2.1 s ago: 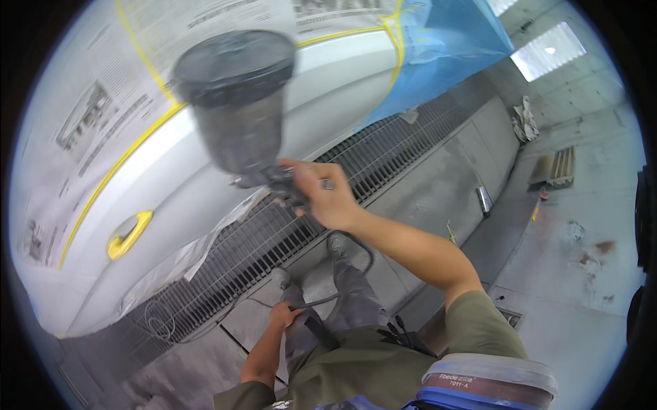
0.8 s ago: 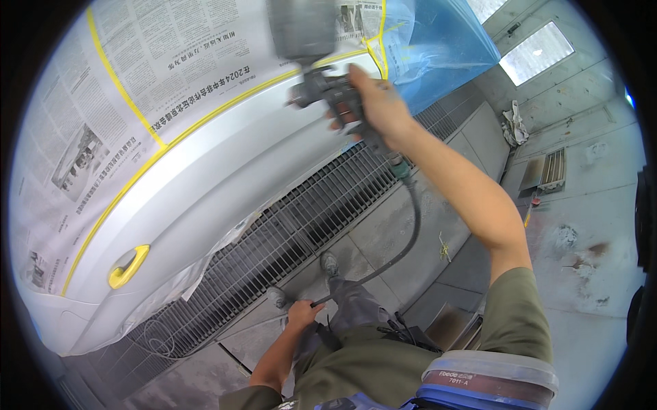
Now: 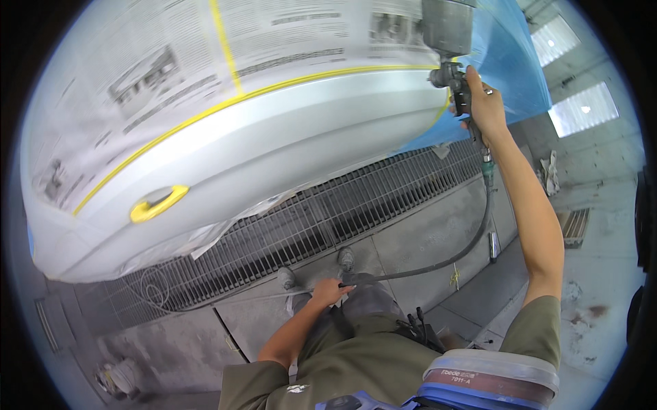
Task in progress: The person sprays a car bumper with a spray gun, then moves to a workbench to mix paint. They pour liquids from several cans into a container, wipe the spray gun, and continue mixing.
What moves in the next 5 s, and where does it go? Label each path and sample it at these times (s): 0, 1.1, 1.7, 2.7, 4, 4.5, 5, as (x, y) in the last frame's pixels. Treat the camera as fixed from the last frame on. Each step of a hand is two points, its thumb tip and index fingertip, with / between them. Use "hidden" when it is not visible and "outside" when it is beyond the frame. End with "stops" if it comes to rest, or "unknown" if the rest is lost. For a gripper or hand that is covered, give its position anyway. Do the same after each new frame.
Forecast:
spray gun with grey paint cup: (450, 59) (93, 230) (360, 91) (122, 298) (442, 268) (409, 267) (474, 248)
round grey paint cup lid: (449, 2) (49, 189) outside (82, 255) (462, 232) (379, 285) (474, 267)
dark air hose: (462, 254) (287, 301) (350, 330) (270, 373) (395, 326) (457, 293) (493, 267)
left hand: (354, 289)/(339, 290) (278, 330)/(271, 324) (271, 330)/(265, 320) (225, 345)/(223, 334) (338, 320)/(338, 310) (435, 268)/(427, 261) (487, 239)/(484, 249)
right hand: (466, 66)/(456, 89) (108, 236)/(128, 244) (369, 111)/(351, 136) (138, 320)/(142, 302) (440, 297)/(433, 281) (429, 289)/(434, 260) (486, 272)/(486, 254)

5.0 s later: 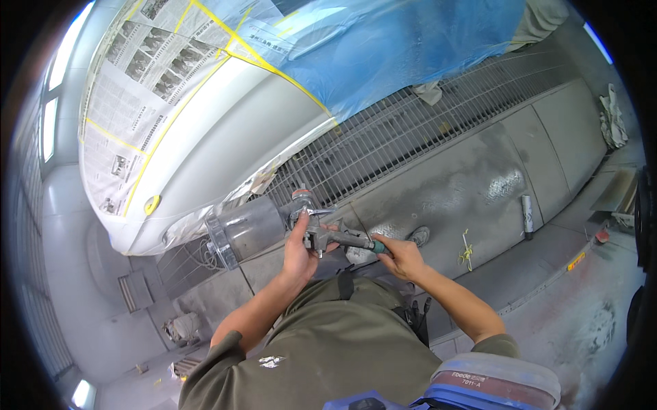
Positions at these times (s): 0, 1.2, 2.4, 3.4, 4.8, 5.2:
spray gun with grey paint cup: (285, 223) (321, 209) (513, 61) (587, 71) (633, 165) (636, 220)
round grey paint cup lid: (220, 242) (290, 221) (513, 58) (589, 73) (633, 172) (636, 227)
left hand: (301, 213)/(321, 225) (341, 207)/(334, 207) (523, 78)/(515, 79) (588, 74)/(584, 72) (633, 162)/(632, 161) (636, 212)/(636, 214)
right hand: (377, 258)/(373, 232) (497, 188)/(495, 186) (615, 123)/(613, 122) unknown

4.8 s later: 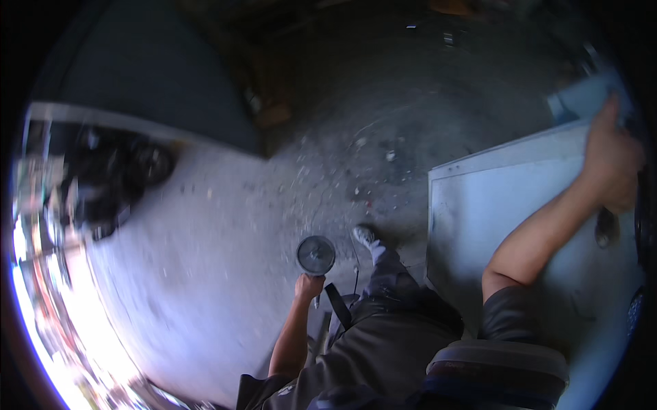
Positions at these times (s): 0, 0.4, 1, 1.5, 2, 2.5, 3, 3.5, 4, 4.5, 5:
spray gun with grey paint cup: (315, 269) (315, 145) (348, 89) (316, 113) (315, 126) (345, 125) (355, 112) (442, 69) (499, 30) outside hidden
round grey paint cup lid: (316, 254) (327, 132) (369, 78) (329, 97) (330, 109) (363, 111) (378, 106) (455, 37) (519, 24) outside hidden
pale metal booth door: (534, 241) (584, 268) (615, 216) (607, 346) hidden outside (461, 404) (519, 291) hidden hidden hidden
left hand: (321, 279)/(319, 279) (315, 163)/(311, 158) (334, 109)/(331, 110) (303, 136)/(301, 135) (297, 143)/(296, 140) (329, 137)/(325, 137) (336, 119)/(338, 114) (437, 78)/(427, 85) (495, 27)/(485, 29) outside unknown

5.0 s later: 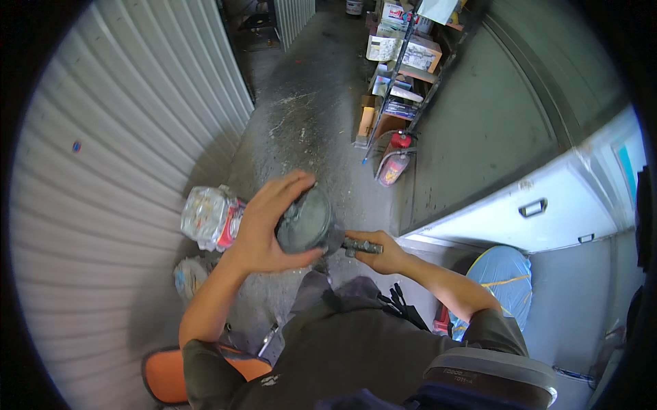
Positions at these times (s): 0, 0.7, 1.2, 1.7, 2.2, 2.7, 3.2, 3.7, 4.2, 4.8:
spray gun with grey paint cup: (331, 236) (323, 10) outside outside outside outside outside outside outside outside
round grey paint cup lid: (303, 218) outside outside outside outside (397, 3) (403, 4) stops
left hand: (314, 249)/(313, 182) outside outside outside outside (398, 2)/(398, 7) (400, 1)/outside outside stops
right hand: (358, 254)/(343, 232) (327, 38)/(332, 22) (341, 14)/(344, 10) outside outside outside outside outside outside outside

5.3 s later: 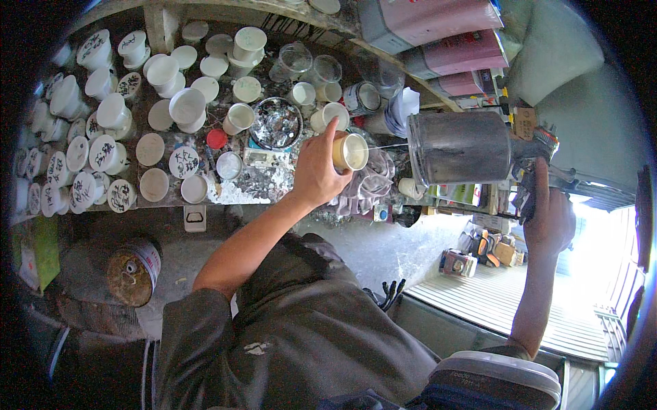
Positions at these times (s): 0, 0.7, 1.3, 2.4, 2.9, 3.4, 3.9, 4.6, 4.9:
spray gun with grey paint cup: (488, 150) (472, 151) (442, 139) (391, 209) (372, 216) (367, 218) (376, 235) (394, 230) (444, 235)
small cream paper cup: (350, 153) (373, 156) (352, 138) outside (390, 23) outside outside hidden hidden
left hand: (350, 169)/(337, 117) (379, 178)/(359, 111) (358, 164)/(336, 100) (361, 10)/outside (369, 42)/outside (354, 5)/outside outside (342, 0)/outside (312, 114)/(332, 73)
right hand: (537, 201)/(540, 157) (519, 193)/(521, 156) (487, 191)/(483, 146) (382, 247)/(392, 229) (370, 259)/(378, 239) (361, 258)/(368, 240) (360, 270)/(371, 255) (373, 257)/(377, 248) (419, 251)/(424, 245)

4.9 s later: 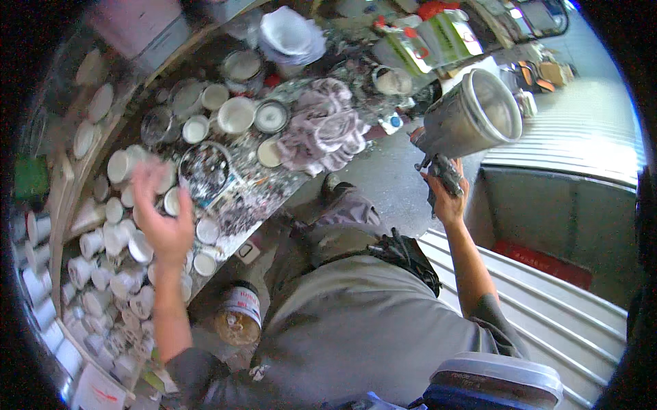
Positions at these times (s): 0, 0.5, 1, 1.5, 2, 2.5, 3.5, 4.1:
spray gun with grey paint cup: (452, 131) (468, 109) (457, 109) (453, 122) (444, 126) (441, 130) (445, 137) (442, 143)
white plastic cup: (392, 81) (392, 81) (387, 85) (439, 100) (495, 92) (488, 93) (401, 92) (396, 81)
left hand: (181, 187)/(146, 160) (372, 175)/(367, 148) (387, 99)/(365, 74) (428, 120)/(419, 86) (476, 110)/(488, 80) (469, 110)/(483, 80) (405, 105)/(386, 84) (339, 150)/(330, 135)
right hand: (430, 172)/(435, 158) (457, 139)/(462, 126) (455, 136)/(457, 125) (453, 137)/(453, 130) (449, 142)/(451, 129) (449, 148)/(451, 132) (450, 155)/(449, 146) (446, 159)/(446, 156)

